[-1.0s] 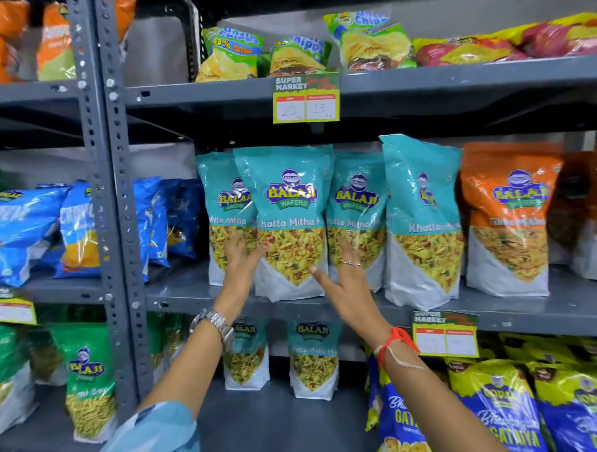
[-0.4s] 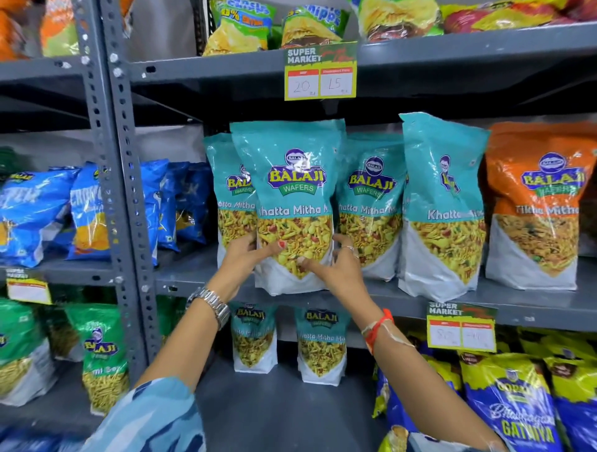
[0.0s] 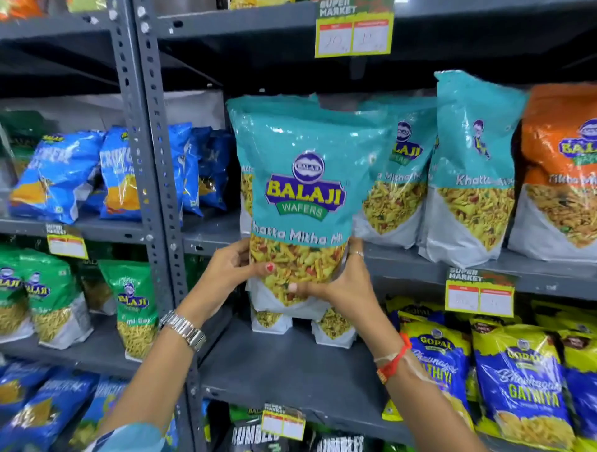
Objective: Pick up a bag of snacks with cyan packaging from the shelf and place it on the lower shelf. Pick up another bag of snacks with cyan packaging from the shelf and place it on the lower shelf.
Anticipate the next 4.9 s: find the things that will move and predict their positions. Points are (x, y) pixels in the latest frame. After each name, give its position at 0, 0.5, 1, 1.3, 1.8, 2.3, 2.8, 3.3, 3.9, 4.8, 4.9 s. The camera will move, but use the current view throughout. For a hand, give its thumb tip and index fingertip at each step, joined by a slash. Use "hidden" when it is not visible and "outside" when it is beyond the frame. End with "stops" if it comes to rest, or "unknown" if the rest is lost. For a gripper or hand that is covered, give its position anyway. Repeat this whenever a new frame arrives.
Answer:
cyan Balaji snack bag: (303, 210) (272, 317) (252, 322) (253, 318) stops
cyan Balaji snack bag: (471, 170) (471, 170) (471, 170) (471, 170) (471, 170) (476, 169) (480, 170) (440, 196) (357, 321) (344, 313) (346, 311)
left hand: (273, 269)/(275, 244) (246, 362)/(247, 337) (239, 356)/(231, 338) (238, 351)/(223, 326) (326, 266)/(310, 245) (467, 218)/(429, 199) (471, 209)/(423, 194) (409, 261)/(384, 227) (337, 365)/(320, 326) (316, 356)/(307, 328) (303, 329)/(297, 312)
right hand: (287, 289)/(330, 236) (260, 367)/(293, 324) (248, 363)/(272, 336) (249, 360)/(277, 327) (372, 287)/(395, 271) (475, 242)/(514, 216) (465, 245)/(488, 208) (414, 284)/(450, 229) (333, 384)/(357, 352) (327, 383)/(361, 350) (337, 372)/(371, 341)

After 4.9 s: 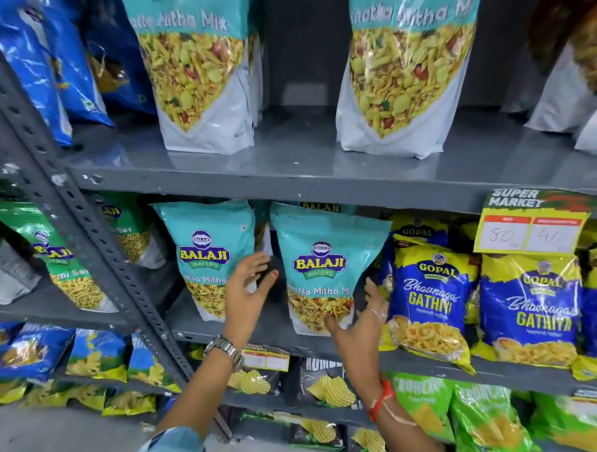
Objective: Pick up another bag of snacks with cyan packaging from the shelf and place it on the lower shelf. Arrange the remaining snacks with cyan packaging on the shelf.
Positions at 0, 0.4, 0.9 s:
cyan Balaji snack bag: (196, 65) (196, 65) (192, 30)
left hand: (276, 273)/(267, 253) (140, 81)/(136, 61) (138, 58)/(172, 75)
right hand: (320, 317)/(361, 278) (253, 154)/(268, 95) (210, 109)/(241, 81)

